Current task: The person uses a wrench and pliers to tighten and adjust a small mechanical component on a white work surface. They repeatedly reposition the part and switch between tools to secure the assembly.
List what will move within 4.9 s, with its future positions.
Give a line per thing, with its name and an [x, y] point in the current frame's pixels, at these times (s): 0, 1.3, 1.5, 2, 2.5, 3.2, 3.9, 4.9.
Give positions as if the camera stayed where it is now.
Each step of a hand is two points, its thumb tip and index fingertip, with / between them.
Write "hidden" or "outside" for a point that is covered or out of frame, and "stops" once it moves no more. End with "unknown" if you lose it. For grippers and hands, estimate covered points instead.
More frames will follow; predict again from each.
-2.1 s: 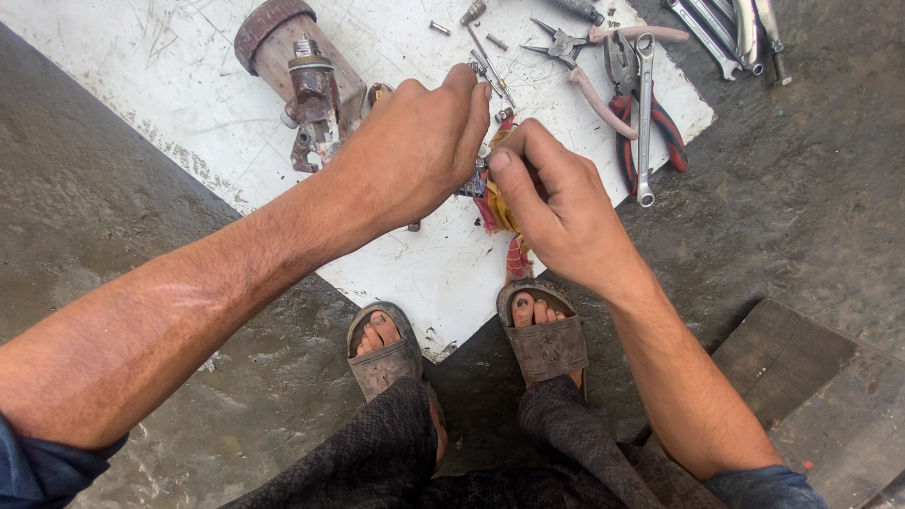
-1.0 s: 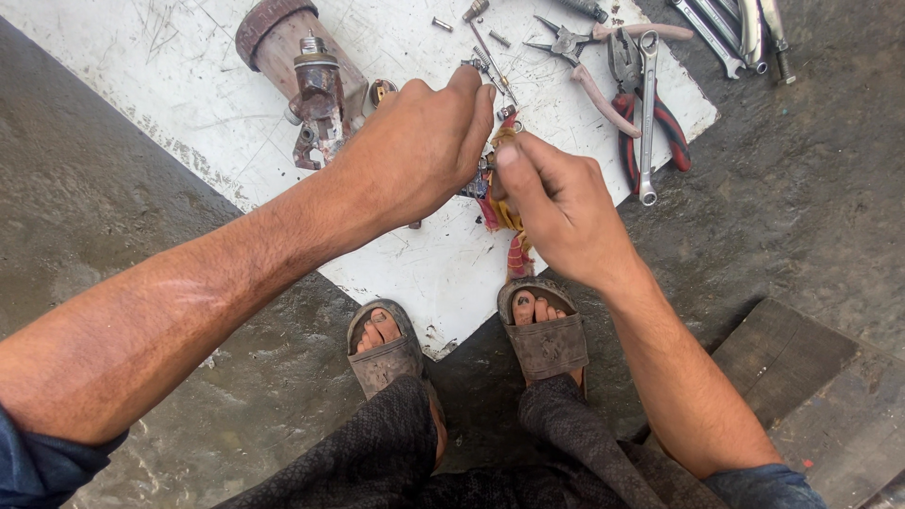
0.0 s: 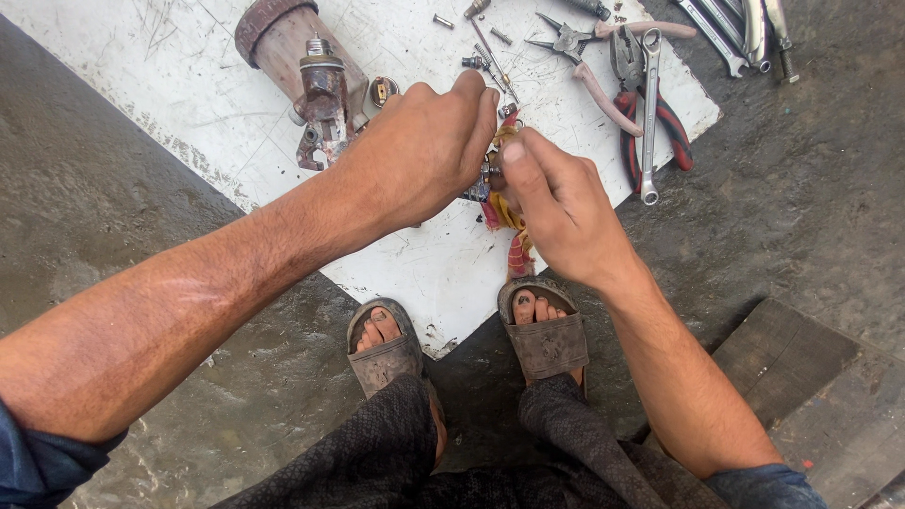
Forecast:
paint-stained spray gun body: [330, 133] [333, 131] [335, 135] [336, 133] [338, 136] [337, 133] [438, 187] [503, 81]
silver offset ring wrench: [519, 126] [519, 126] [519, 126] [519, 126] [519, 126] [519, 126] hidden [619, 123]
left hand: [496, 109]/[469, 121] [497, 105]/[467, 122] [494, 111]/[468, 126] [499, 115]/[470, 130] [495, 121]/[468, 131] [495, 117]/[471, 131] [475, 116]/[471, 136] [490, 97]/[532, 5]
right hand: [506, 156]/[509, 180] [505, 164]/[515, 189] [501, 177]/[512, 181] [507, 154]/[529, 193] [501, 160]/[504, 203] [507, 155]/[523, 208] [580, 176]/[574, 155] [619, 171]/[615, 120]

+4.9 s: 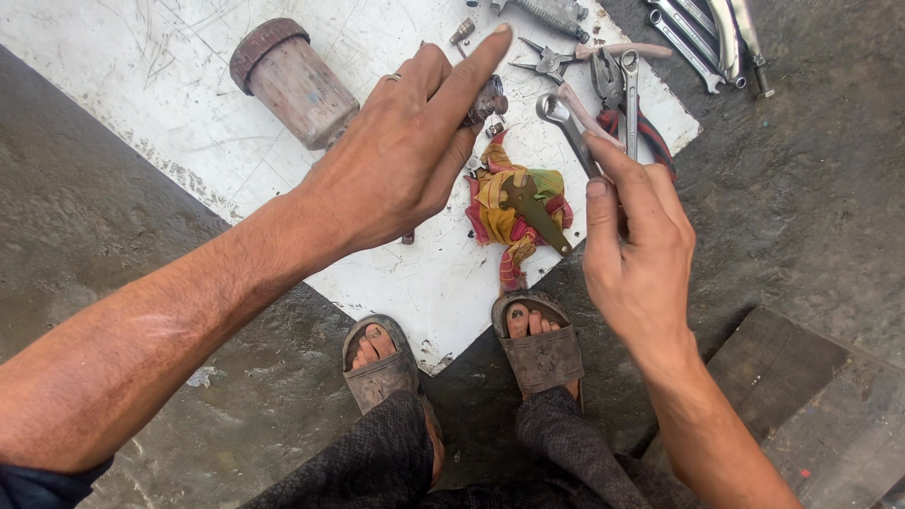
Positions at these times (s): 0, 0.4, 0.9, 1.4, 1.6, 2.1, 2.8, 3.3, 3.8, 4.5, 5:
paint-stained spray gun body: [481, 106] [470, 110] [459, 113] [461, 118] [462, 123] [372, 248] [374, 265] [371, 288] [364, 274] [371, 273] [374, 270]
flat brass-colored multi-wrench: [532, 208] [532, 208] [532, 208] [532, 208] [532, 208] [532, 208] [542, 204] [488, 204] [471, 199] [489, 182] [483, 181]
silver offset ring wrench: [583, 148] [530, 165] [512, 175] [537, 157] [557, 168] [554, 164] [510, 144] stops
left hand: [470, 122]/[504, 37] [450, 133]/[487, 54] [441, 140]/[465, 106] [442, 144]/[451, 110] [442, 147]/[454, 110] [445, 146]/[442, 112] [453, 169]/[438, 137] [457, 177]/[447, 144] [463, 174]/[449, 156] [479, 185]/[457, 174] [493, 181]/[490, 138]
right hand: [596, 188]/[591, 140] [550, 214]/[544, 164] [534, 218]/[525, 168] [550, 197]/[539, 181] [558, 184]/[562, 166] [568, 191]/[570, 168] [528, 222]/[565, 204] [508, 214]/[509, 168] [505, 212]/[499, 166] [512, 203]/[519, 178] [510, 200]/[512, 158]

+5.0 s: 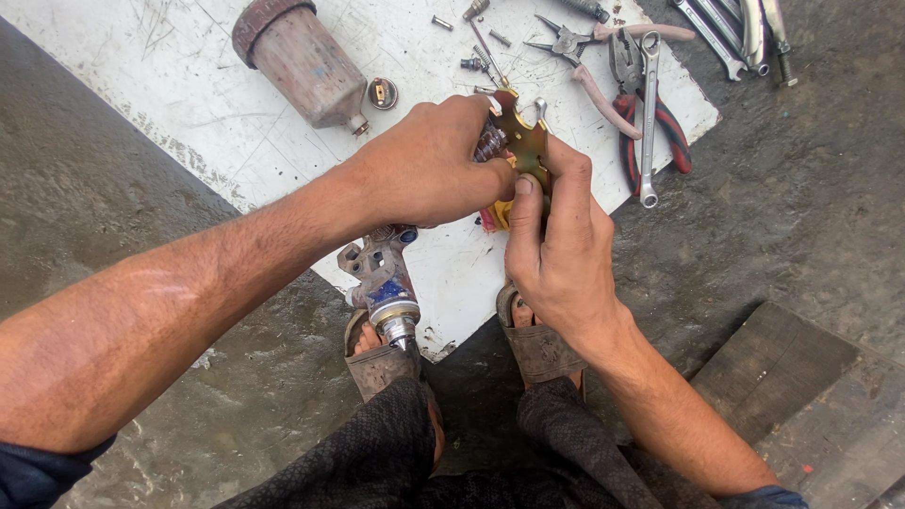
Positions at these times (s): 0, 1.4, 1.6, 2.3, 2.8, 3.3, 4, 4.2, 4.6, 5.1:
paint-stained spray gun body: [383, 254] [383, 255] [383, 253] [387, 249] [399, 279] [409, 281] [404, 292] [400, 298] [392, 313] [394, 320]
flat brass-colored multi-wrench: [527, 153] [519, 142] [514, 147] [479, 159] [455, 210] [453, 233] [444, 248] [444, 255] [440, 258] [443, 265]
left hand: [511, 163]/[507, 119] [502, 165]/[484, 154] [502, 165]/[484, 163] [486, 183]/[483, 183] [466, 211]/[474, 199] [467, 243]/[474, 245] [458, 256]/[466, 250] [457, 263]/[464, 256] [453, 265]/[453, 265] [455, 276]/[467, 268]
right hand: [529, 184]/[533, 139] [529, 172]/[542, 154] [524, 176]/[534, 158] [491, 207]/[498, 198] [461, 235]/[483, 242] [462, 266]/[470, 248] [447, 289]/[468, 262] [451, 294]/[467, 258] [456, 289]/[461, 267] [467, 285]/[464, 260]

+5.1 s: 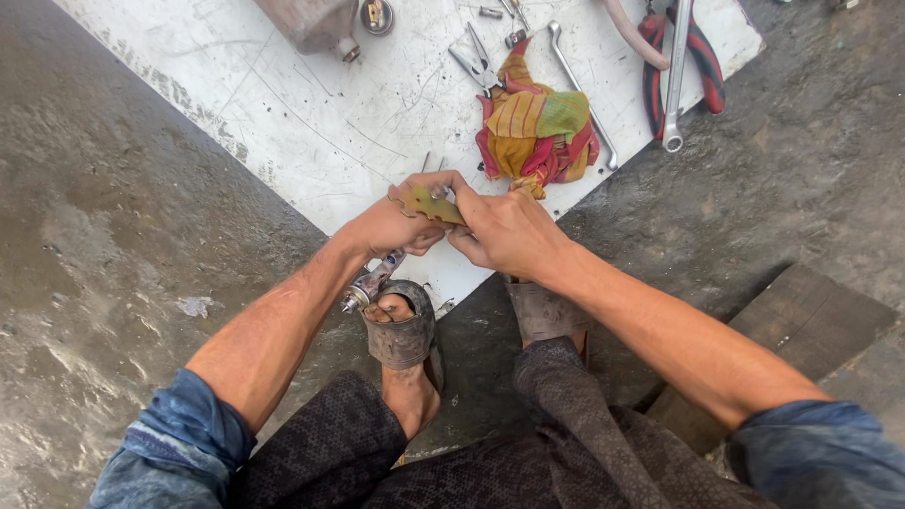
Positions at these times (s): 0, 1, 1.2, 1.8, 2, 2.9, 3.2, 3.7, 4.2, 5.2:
paint-stained spray gun body: [386, 267] [321, 191] [372, 213] [359, 186] [342, 174] [377, 166] [376, 181] [375, 171] [373, 197] [361, 190]
flat brass-colored multi-wrench: [438, 208] outside outside outside outside outside outside outside outside outside
left hand: [452, 223]/[466, 215] [452, 12]/outside [520, 47]/outside [518, 55]/[480, 52] [517, 66]/[479, 74] [518, 17]/outside [514, 28]/outside [513, 34]/outside [516, 46]/outside [510, 41]/outside
right hand: [464, 231]/[461, 203] [599, 41]/[558, 131] [629, 20]/[582, 130] [568, 47]/[551, 127] [553, 64]/[546, 124] outside/[579, 103] [607, 3]/[564, 119] [565, 27]/[555, 130] [585, 47]/[559, 142] [561, 59]/[561, 128]

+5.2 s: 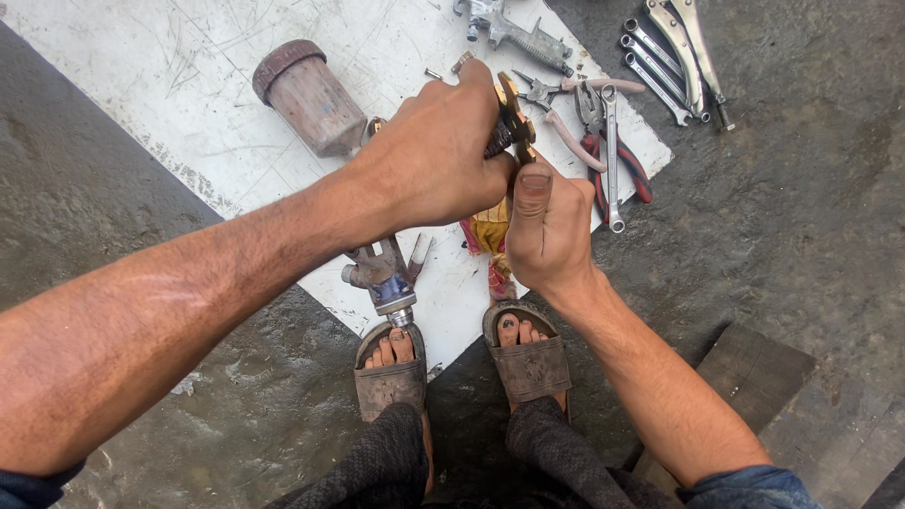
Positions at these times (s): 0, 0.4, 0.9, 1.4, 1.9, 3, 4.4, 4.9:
paint-stained spray gun body: [382, 260] [377, 253] [383, 267] [399, 276] [389, 286] [404, 267] [394, 262] [409, 280]
flat brass-colored multi-wrench: [518, 127] [521, 190] [581, 173] [546, 138] [522, 207] [540, 133] [583, 167] [549, 137]
left hand: [494, 158]/[472, 109] [520, 204]/[483, 203] [499, 174]/[483, 149] [518, 177]/[493, 131] [506, 226]/[508, 206] [512, 162]/[489, 126] [529, 198]/[508, 191] [513, 175]/[493, 144]
right hand: [530, 171]/[531, 215] [540, 230]/[532, 214] [597, 214]/[550, 251] [568, 176]/[552, 241] [546, 237]/[541, 225] [560, 169]/[548, 232] [608, 206]/[571, 245] [575, 173]/[567, 238]

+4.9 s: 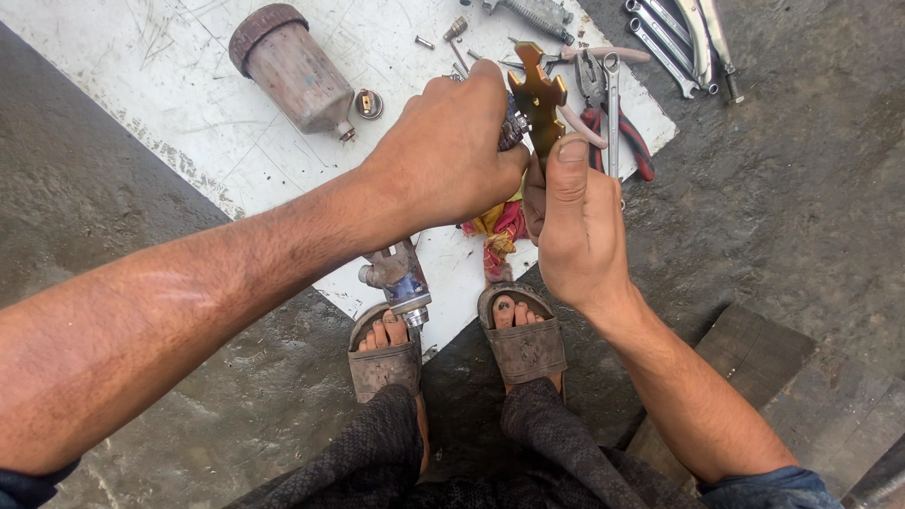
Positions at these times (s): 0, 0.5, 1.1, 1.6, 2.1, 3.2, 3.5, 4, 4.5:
paint-stained spray gun body: [394, 263] [392, 261] [395, 377] [381, 251] [396, 261] [372, 276] [519, 174] [431, 194] [432, 198]
flat brass-colored multi-wrench: [542, 107] [521, 109] [564, 299] [557, 211] [539, 105] [697, 217] [630, 185] [654, 223] [669, 220]
left hand: [504, 150]/[483, 117] [504, 151]/[483, 120] [547, 325]/[575, 325] [518, 157]/[510, 145] [505, 134]/[480, 116] [519, 191]/[497, 179] [507, 200]/[490, 150] [505, 195]/[507, 146] [497, 191]/[516, 144]
right hand: [568, 147]/[560, 219] [542, 156]/[548, 215] [544, 258]/[555, 203] [585, 266]/[560, 236] [576, 157]/[539, 221] [623, 232]/[601, 212] [556, 167]/[544, 166] [553, 205]/[555, 181] [572, 198]/[572, 182]

